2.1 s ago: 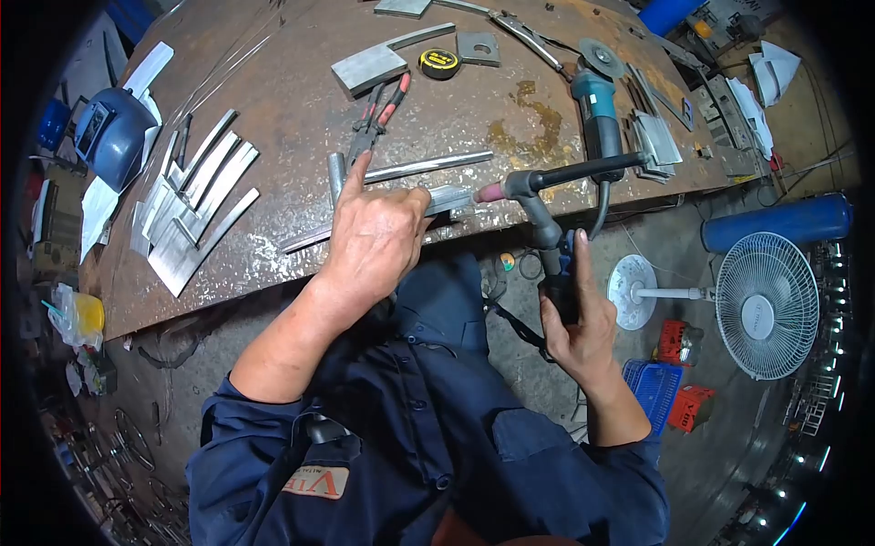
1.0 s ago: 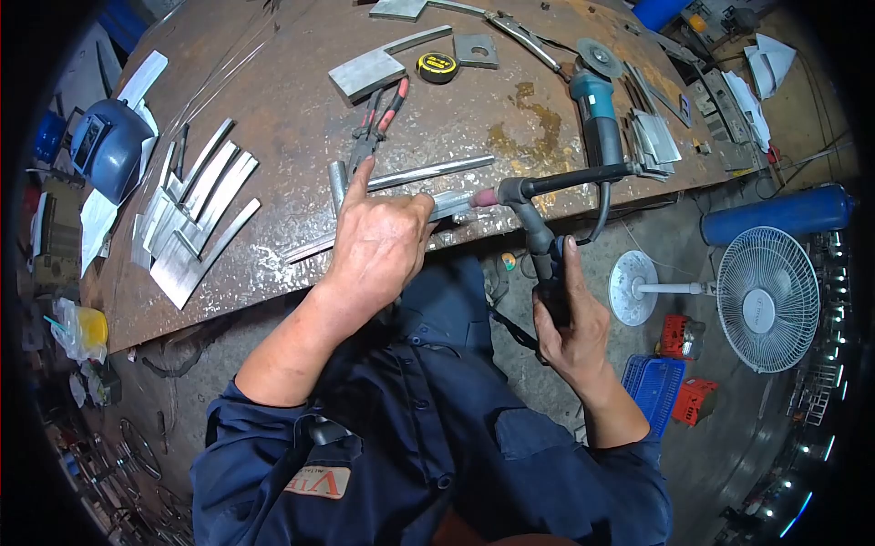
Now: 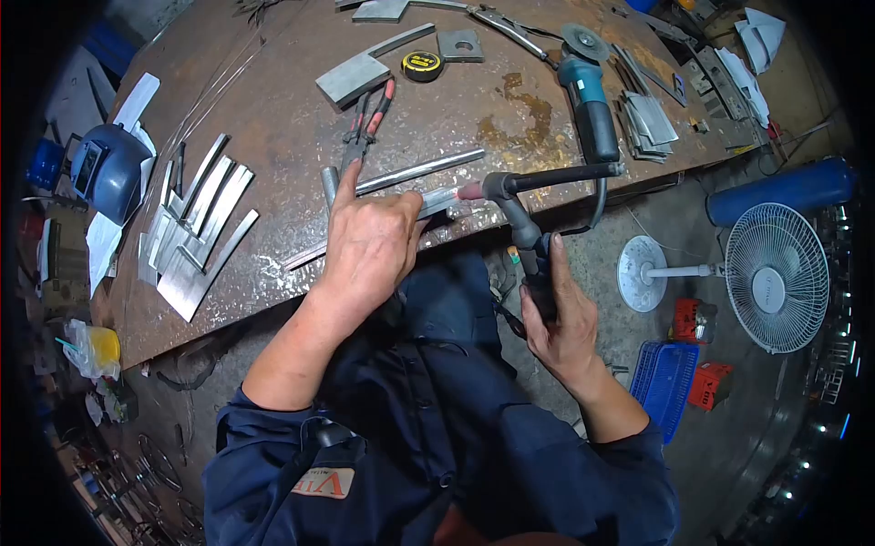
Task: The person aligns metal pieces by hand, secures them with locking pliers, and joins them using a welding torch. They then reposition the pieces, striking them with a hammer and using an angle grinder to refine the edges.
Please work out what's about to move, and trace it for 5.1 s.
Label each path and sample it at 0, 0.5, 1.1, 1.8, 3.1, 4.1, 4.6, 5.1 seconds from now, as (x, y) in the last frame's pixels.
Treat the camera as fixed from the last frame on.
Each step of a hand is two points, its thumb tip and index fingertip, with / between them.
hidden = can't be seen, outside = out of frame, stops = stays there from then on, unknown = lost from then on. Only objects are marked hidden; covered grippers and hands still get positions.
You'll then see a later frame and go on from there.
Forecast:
welding torch with pink nozzle: (522, 225) (548, 202) (554, 104) (554, 117) stops
flag-shaped stacked steel workpiece: (433, 202) (431, 201) (306, 241) (315, 267) (358, 236) (341, 232) (280, 279) (293, 289)
left hand: (418, 217)/(411, 215) (417, 220)/(405, 217) (298, 246)/(280, 239) (314, 256)/(311, 245) (330, 255)/(333, 205) (328, 256)/(314, 233) (273, 283)/(275, 259) (274, 291)/(289, 271)
right hand: (529, 291)/(558, 233) (546, 261)/(587, 199) (554, 148)/(563, 105) (332, 258)/(366, 262) (396, 235)/(393, 209) (396, 235)/(392, 189) (302, 252)/(287, 230) (312, 279)/(307, 235)

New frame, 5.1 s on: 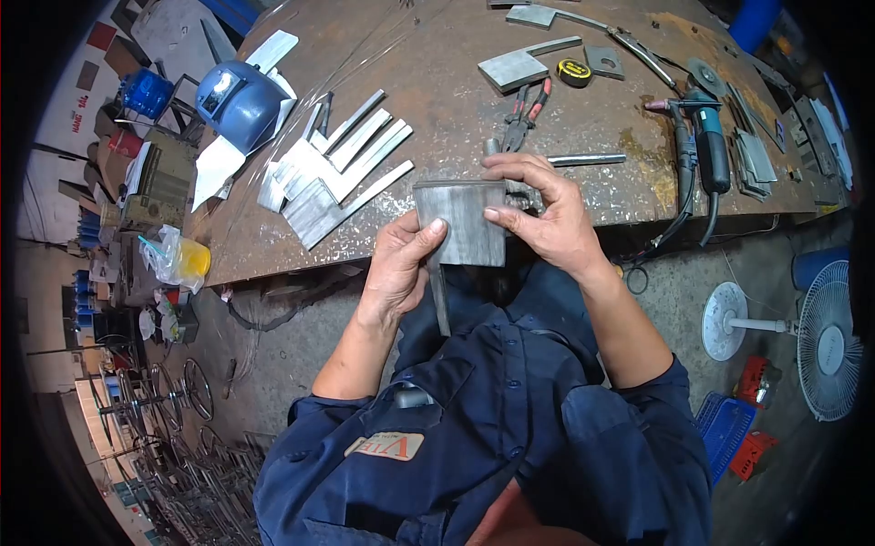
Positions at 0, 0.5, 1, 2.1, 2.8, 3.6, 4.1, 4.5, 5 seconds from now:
flag-shaped stacked steel workpiece: (461, 225) (458, 236) (452, 227) (454, 205) (456, 199) (461, 201) (459, 200) stops
left hand: (440, 223)/(455, 212) (435, 225)/(456, 219) (426, 214)/(455, 212) (432, 201)/(460, 198) (432, 197)/(461, 194) (432, 197)/(460, 188) (431, 197)/(459, 187) (432, 202)/(458, 198) (430, 203)/(454, 197)
right hand: (486, 218)/(490, 179) (483, 242)/(479, 190) (490, 231)/(484, 186) (460, 234)/(459, 171) (463, 237)/(468, 166) (468, 248)/(487, 161) (473, 247)/(493, 158) (489, 229)/(486, 177) (482, 229)/(479, 176)

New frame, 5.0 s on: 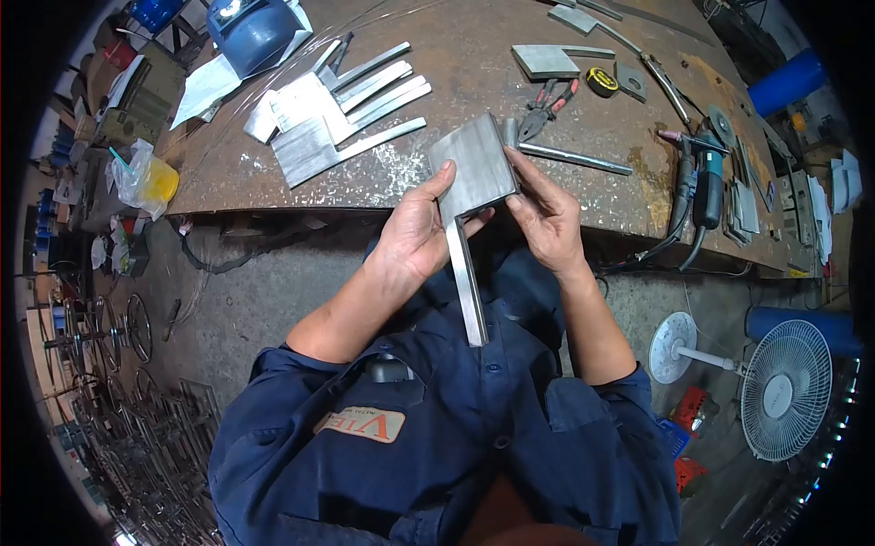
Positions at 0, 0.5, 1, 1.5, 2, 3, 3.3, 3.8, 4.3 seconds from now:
flag-shaped stacked steel workpiece: (472, 169) (453, 169) (453, 159) (450, 153) (455, 148) (443, 146) (441, 149) (469, 153) (487, 184)
steel hammer: (563, 157) (563, 157) (552, 151) (544, 139) (620, 74) (496, 163) (495, 163) (582, 161) (601, 182)
left hand: (446, 164)/(467, 165) (406, 176)/(436, 183) (442, 177)/(431, 169) (450, 179)/(445, 170) (453, 179)/(449, 173) (456, 182)/(452, 171) (456, 182)/(451, 177) (459, 178)/(446, 174) (453, 185)/(466, 172)
right hand: (499, 202)/(508, 149) (476, 176)/(472, 165) (543, 153)/(552, 130) (551, 170)/(548, 115) (605, 162)/(617, 104) (525, 195)/(500, 135) (528, 201)/(497, 147) (586, 176)/(587, 152) (508, 217)/(495, 164)

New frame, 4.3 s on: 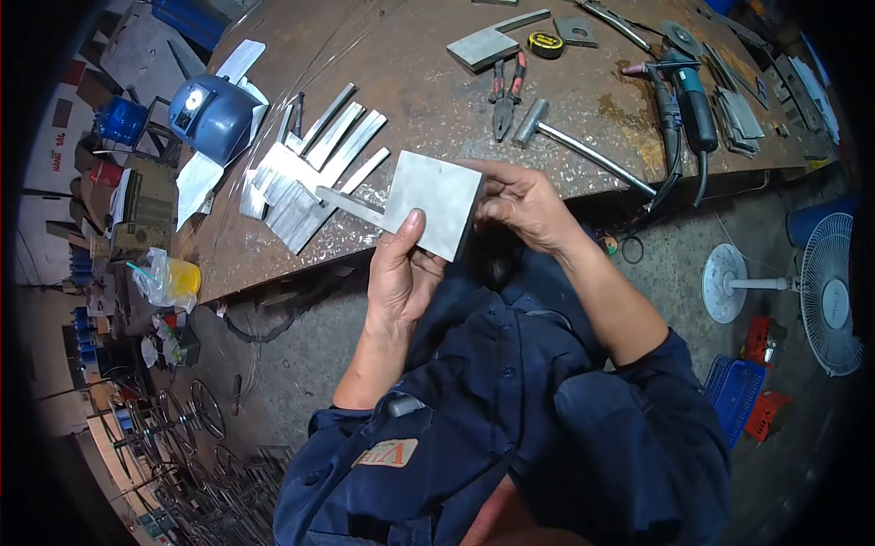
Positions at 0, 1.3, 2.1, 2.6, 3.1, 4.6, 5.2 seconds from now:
flag-shaped stacked steel workpiece: (428, 203) (416, 189) (467, 9) (431, 24) stops
flag-shaped stacked steel workpiece: (484, 48) (484, 48) (484, 48) (497, 43) (470, 18) (430, 14) (434, 14)
left hand: (415, 209)/(430, 190) (397, 188)/(413, 180) (444, 13)/(442, 15) (505, 66)/(482, 29) (470, 41)/outside (432, 20)/(415, 14) (438, 37)/(418, 10)
right hand: (476, 221)/(451, 173) (477, 194)/(468, 213) (569, 144)/(586, 122) (570, 141)/(586, 121) (570, 142)/(585, 121) (576, 146)/(584, 129) (576, 145)/(580, 129)

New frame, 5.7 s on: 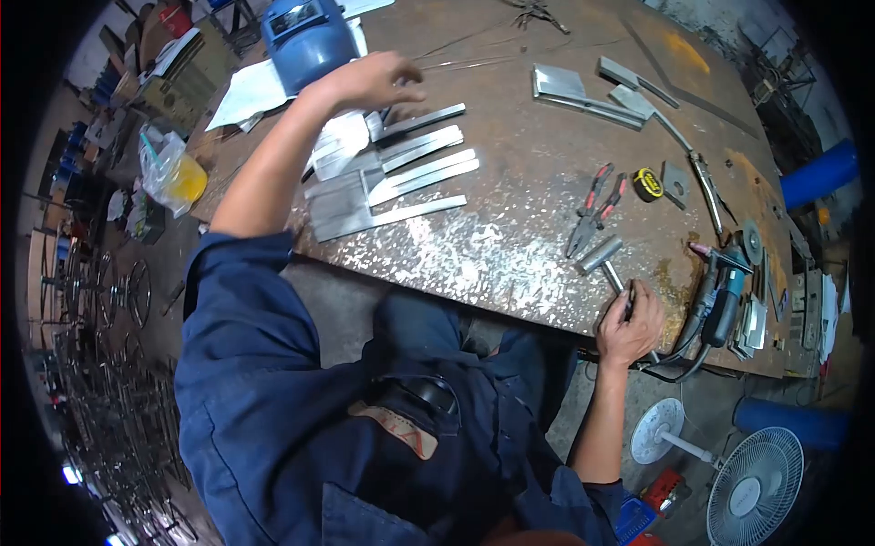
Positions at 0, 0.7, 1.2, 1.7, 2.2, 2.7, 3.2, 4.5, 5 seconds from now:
flag-shaped steel plate: (344, 212) (307, 224) (316, 223) (429, 237) (476, 247) (469, 246) (450, 247) (438, 256) (459, 250)
flag-shaped steel plate: (756, 324) (756, 324) (756, 324) (756, 324) (755, 316) (754, 397) (642, 348) (443, 244) (450, 254)
left hand: (421, 96)/(415, 77) (328, 223)/(309, 192) (322, 211)/(322, 196) (366, 215)/(368, 198) (419, 233)/(423, 227) (414, 227)/(419, 218) (424, 240)/(431, 221) (403, 241)/(434, 205) (434, 236)/(437, 223)
right hand: (626, 293)/(637, 282) (624, 293)/(634, 282) (615, 293)/(629, 282) (747, 347)/(758, 345) (745, 324)/(757, 336) (758, 418)/(757, 380) (654, 378)/(650, 309) (447, 263)/(483, 231) (460, 278)/(488, 256)

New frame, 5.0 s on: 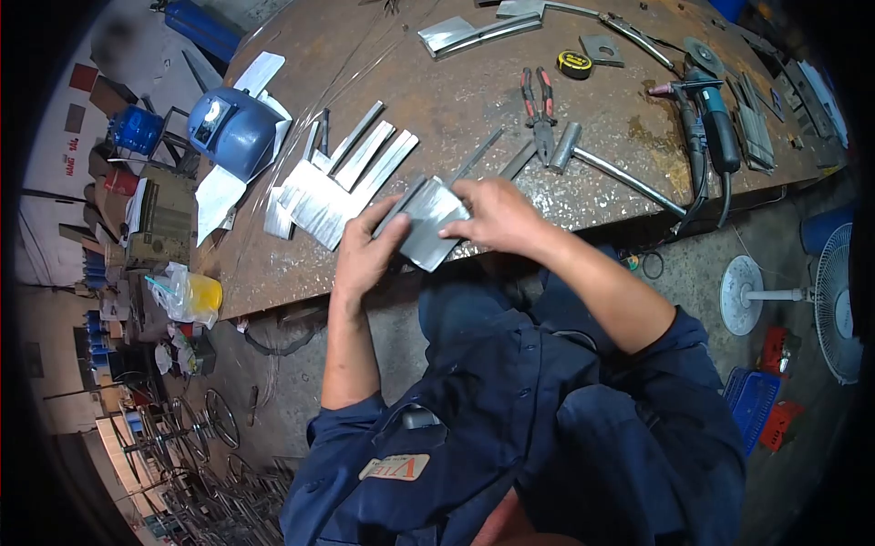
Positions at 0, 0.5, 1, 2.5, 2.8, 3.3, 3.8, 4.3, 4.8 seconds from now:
flag-shaped steel plate: (402, 205) (424, 197) (415, 240) (407, 274) stops
flag-shaped steel plate: (432, 224) (528, 128) (485, 146) stops
teal angle grinder: (714, 109) (714, 109) (716, 112) (634, 166) (515, 183) (463, 229) (464, 226) (461, 235) (459, 238)
left hand: (397, 213)/(402, 203) (430, 209)/(411, 201) (411, 242)/(396, 235) (408, 279)/(392, 295) (409, 277)/(391, 293) (407, 276)/(392, 291) (409, 277)/(392, 290) (408, 275)/(391, 284) (407, 275)/(391, 282)
right hand: (443, 236)/(460, 205) (537, 102)/(552, 95) (715, 124)/(716, 132) (623, 180)/(625, 110) (490, 229)/(519, 130) (474, 255)/(466, 192) (475, 255)/(466, 192) (477, 263)/(466, 200) (478, 263)/(462, 202)

